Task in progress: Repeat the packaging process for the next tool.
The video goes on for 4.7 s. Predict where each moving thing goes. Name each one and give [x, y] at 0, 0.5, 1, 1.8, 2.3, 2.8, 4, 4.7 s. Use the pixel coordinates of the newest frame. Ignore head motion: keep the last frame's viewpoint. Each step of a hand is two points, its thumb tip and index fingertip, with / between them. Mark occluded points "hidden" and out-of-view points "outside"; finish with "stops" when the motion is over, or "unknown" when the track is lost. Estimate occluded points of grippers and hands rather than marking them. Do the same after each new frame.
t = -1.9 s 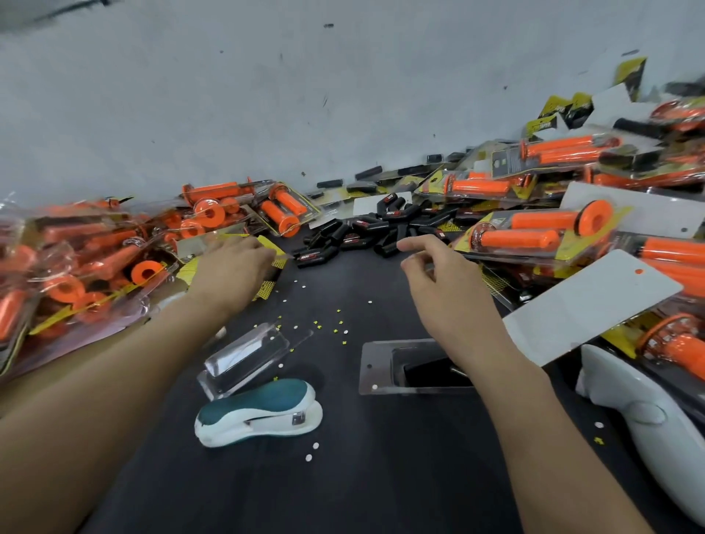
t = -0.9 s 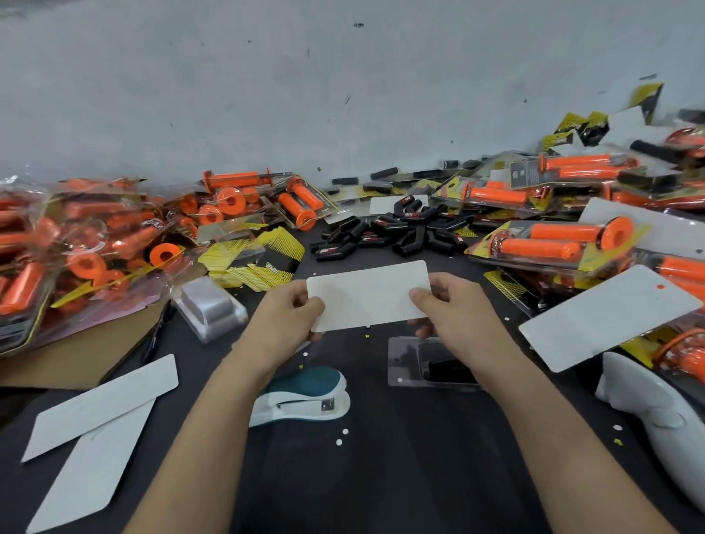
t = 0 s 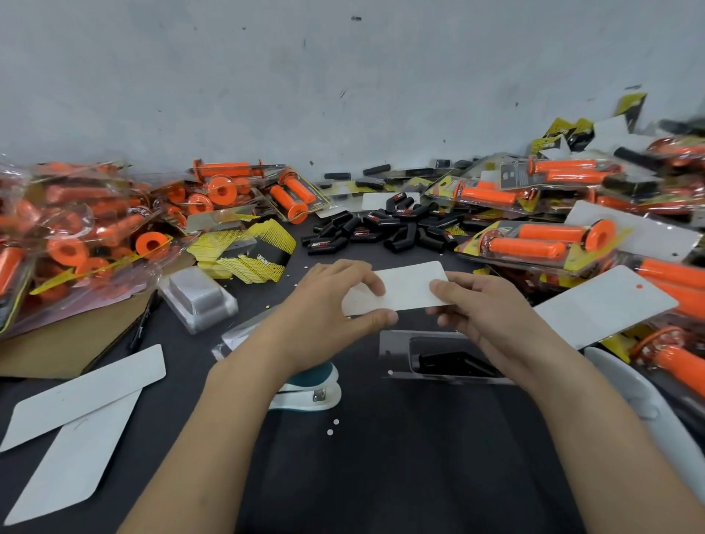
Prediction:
yellow and black backing card with white back: [392, 288] [374, 329] [366, 335] [399, 341] [388, 336] [418, 331] [421, 356] [373, 398]
clear plastic blister shell: [443, 357] [419, 356] [428, 344] [435, 345] [460, 345] [419, 334] [422, 350] [374, 386]
black angled tool: [455, 362] hidden hidden hidden [470, 351] hidden [423, 346] [380, 377]
left hand: [395, 316]/[384, 295] [366, 335]/[371, 325] [357, 354]/[369, 345] [391, 360]/[390, 334] [336, 318]/[328, 320] [362, 329]/[361, 330] [333, 316]/[343, 307] [331, 294]/[334, 326]
right hand: [431, 283]/[417, 285] [427, 330]/[417, 320] [435, 320]/[421, 312] [430, 316]/[417, 302] [475, 309]/[479, 283] [464, 327]/[463, 287] [449, 335]/[445, 318] [397, 363]/[398, 338]

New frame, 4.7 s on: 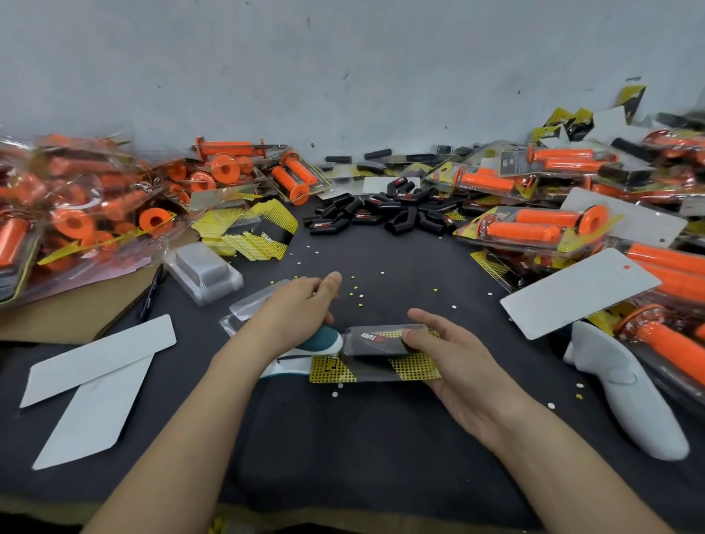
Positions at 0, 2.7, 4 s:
yellow and black backing card with white back: [374, 364] [338, 369] [445, 258]
clear plastic blister shell: [377, 352] [347, 357] [445, 258]
black angled tool: [382, 344] hidden [451, 256]
teal and white stapler: [295, 352] [297, 349] [309, 346]
left hand: [336, 268]/[337, 300] [335, 276]/[340, 301] [396, 260]/[403, 268]
right hand: [398, 333]/[399, 310] [342, 321]/[344, 293] [508, 234]/[504, 225]

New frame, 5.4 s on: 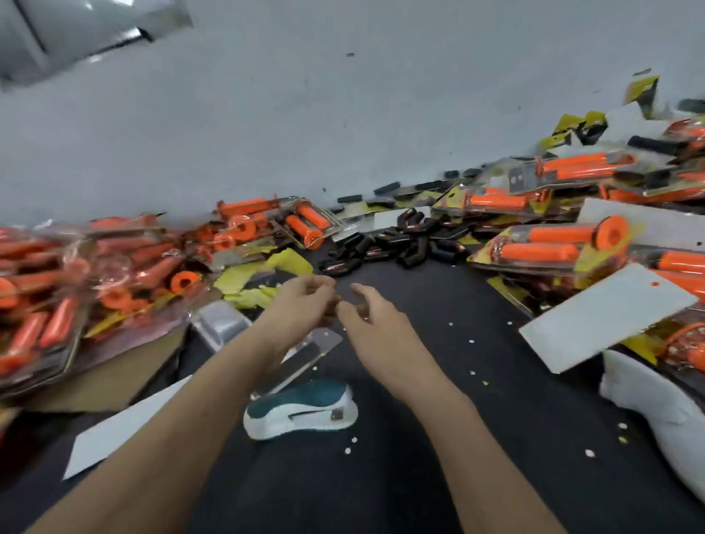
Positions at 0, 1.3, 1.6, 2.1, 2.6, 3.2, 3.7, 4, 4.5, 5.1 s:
clear plastic blister shell: [297, 358] [327, 287] [382, 310] [408, 362] [419, 364] stops
black angled tool: [414, 253] [414, 253] [414, 253] [414, 253] [414, 253] [421, 235] [405, 285] [411, 293] [424, 288] [416, 313]
left hand: [329, 293]/[338, 290] [323, 278]/[313, 247] [328, 296]/[327, 268] [370, 329]/[374, 325] [401, 277]/[393, 277] [420, 245]/[409, 257] [386, 276]/[404, 295] [387, 294]/[405, 292] [407, 298]/[412, 272] [414, 323]/[409, 306]
right hand: [341, 299]/[343, 281] [357, 296]/[356, 288] [432, 306]/[415, 292] [441, 335]/[422, 326] [441, 289]/[435, 273] [452, 279]/[448, 259] [426, 282]/[419, 274] [438, 289]/[428, 278] [433, 275]/[443, 254] [439, 295]/[438, 292]

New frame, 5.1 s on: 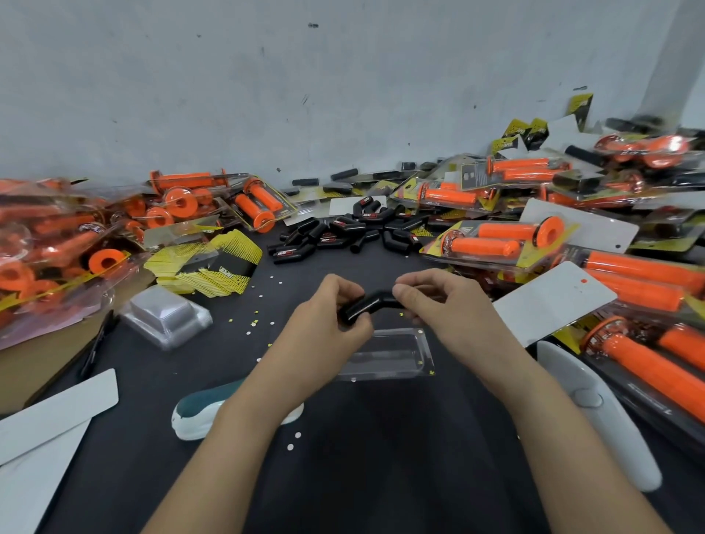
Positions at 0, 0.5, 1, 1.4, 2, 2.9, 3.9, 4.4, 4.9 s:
clear plastic blister shell: [377, 355] [385, 354] [385, 351] [365, 353] [365, 353] [365, 353] [365, 353] [339, 355] [363, 341]
black angled tool: [371, 303] [383, 354] [389, 356] [378, 357] [378, 357] [378, 357] [378, 357] hidden hidden
yellow and black backing card with white back: hidden hidden hidden hidden [232, 252] [324, 282] [319, 288] [265, 282] [303, 343]
left hand: [368, 313]/[365, 296] [367, 354]/[369, 339] [368, 346]/[360, 338] [236, 285]/[245, 269] [232, 280]/[241, 274] [262, 293]/[279, 278] [312, 320]/[305, 298] [244, 269]/[282, 290] [282, 348]/[292, 344]
right hand: [395, 286]/[394, 283] [417, 309]/[404, 306] [407, 315]/[397, 308] [407, 286]/[394, 283] [402, 284]/[389, 281] [360, 278]/[349, 274] [346, 281]/[332, 284] [337, 321]/[331, 309] [372, 328]/[362, 316]

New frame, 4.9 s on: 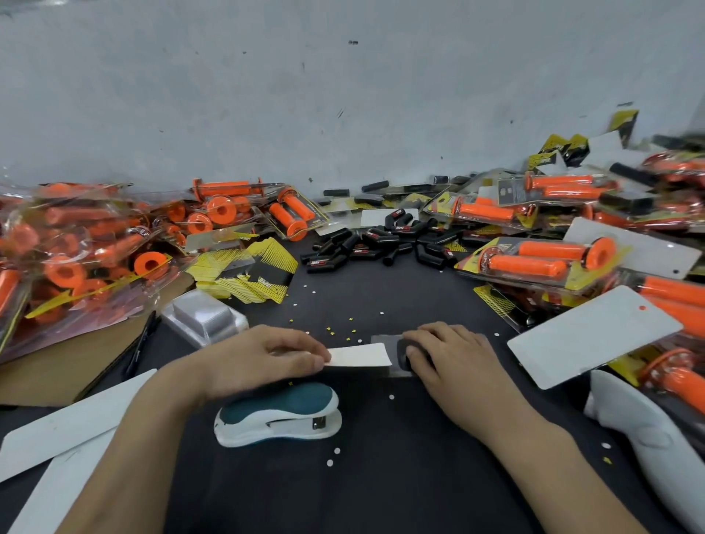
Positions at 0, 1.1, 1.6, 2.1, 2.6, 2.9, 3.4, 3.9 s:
clear plastic blister shell: [397, 356] [409, 358] [407, 356] [432, 355] [395, 357] [397, 318] [418, 375] [394, 403]
black angled tool: hidden hidden hidden hidden hidden hidden [415, 368] [389, 394]
yellow and black backing card with white back: [344, 356] [354, 357] [363, 356] [372, 358] [394, 355] [395, 321] [417, 388] [392, 422]
left hand: [324, 360]/[332, 356] [347, 373]/[351, 357] [355, 370]/[352, 351] [315, 331]/[294, 365] [346, 342]/[335, 365] [350, 312]/[336, 320] [318, 319]/[326, 308] [328, 313]/[335, 342]
right hand: [412, 344]/[400, 332] [415, 346]/[396, 328] [409, 339]/[394, 324] [433, 327]/[452, 300] [432, 341]/[442, 308] [458, 288]/[452, 286] [437, 361]/[433, 340] [410, 387]/[408, 363]

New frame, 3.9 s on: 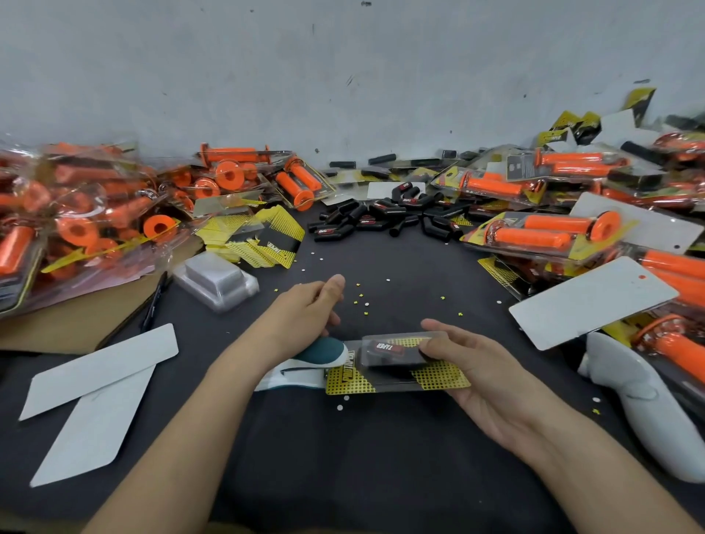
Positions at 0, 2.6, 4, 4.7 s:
teal and white stapler: [302, 364] [304, 363] [328, 357] [328, 357]
clear plastic blister shell: [398, 362] [355, 374] [439, 278] [647, 196]
yellow and black backing card with white back: [398, 374] [346, 385] [440, 274] [649, 193]
left hand: [339, 273]/[344, 302] [338, 284]/[345, 308] [390, 253]/[394, 273] [575, 199]/[584, 212]
right hand: [416, 343]/[415, 323] [340, 328]/[342, 297] [480, 255]/[463, 261] outside/[692, 196]

